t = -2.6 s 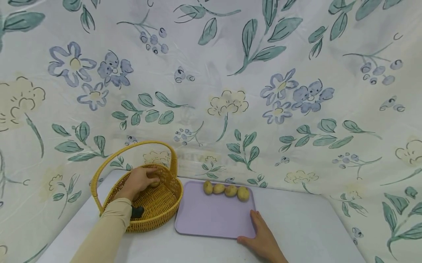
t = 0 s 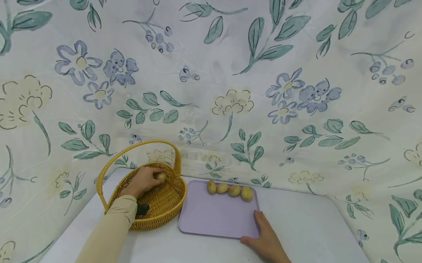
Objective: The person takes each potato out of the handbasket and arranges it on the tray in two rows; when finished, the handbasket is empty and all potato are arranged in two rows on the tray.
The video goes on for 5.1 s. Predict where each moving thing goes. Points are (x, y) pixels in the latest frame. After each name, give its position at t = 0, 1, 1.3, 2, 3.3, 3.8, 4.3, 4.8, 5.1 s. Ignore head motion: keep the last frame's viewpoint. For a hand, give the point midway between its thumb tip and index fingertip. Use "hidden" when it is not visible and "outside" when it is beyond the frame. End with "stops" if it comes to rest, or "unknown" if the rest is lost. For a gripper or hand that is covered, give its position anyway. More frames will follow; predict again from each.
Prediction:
small yellow potato: (161, 177) (162, 169) (162, 170) (164, 168) (189, 174) (201, 177) (213, 182) (229, 189) (236, 194)
left hand: (160, 177) (160, 169) (160, 169) (161, 167) (187, 174) (200, 178) (212, 183) (227, 190) (235, 195)

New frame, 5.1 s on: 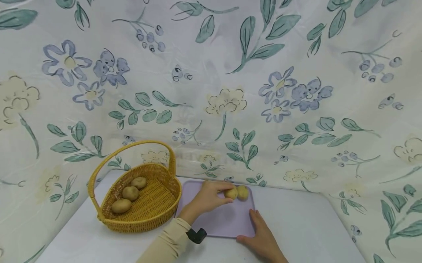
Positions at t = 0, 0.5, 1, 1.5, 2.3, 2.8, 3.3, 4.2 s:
small yellow potato: (231, 194) (237, 198) (242, 202) (245, 205) stops
left hand: (230, 194) (236, 199) (242, 203) (245, 206) stops

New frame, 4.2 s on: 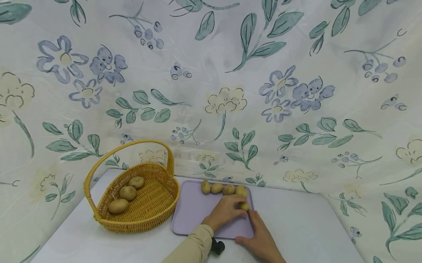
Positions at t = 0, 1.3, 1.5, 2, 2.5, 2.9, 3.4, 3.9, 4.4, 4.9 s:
round yellow potato: (136, 183) (136, 183) (136, 183) (136, 183) (136, 183) (136, 183) (136, 183) (136, 183) (143, 185) (146, 181)
left hand: (243, 208) (223, 186) (213, 181) (182, 172) (154, 163) (144, 166) (143, 170) (140, 176) stops

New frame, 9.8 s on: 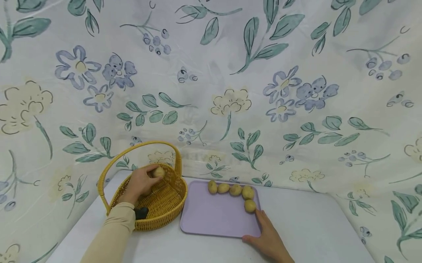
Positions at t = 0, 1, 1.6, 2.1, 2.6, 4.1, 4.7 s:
round yellow potato: (158, 173) (158, 169) (162, 169) (164, 169) (173, 172) (224, 193) (237, 202)
left hand: (156, 171) (156, 168) (159, 167) (161, 167) (170, 171) (223, 194) (236, 201)

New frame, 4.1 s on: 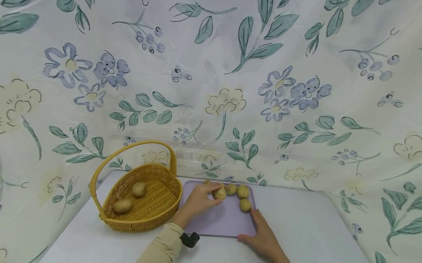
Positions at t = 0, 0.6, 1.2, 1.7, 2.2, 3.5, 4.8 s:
round yellow potato: (220, 193) (232, 201) stops
left hand: (218, 194) (231, 201) (233, 202) (233, 201) (233, 202) (228, 188) (148, 173)

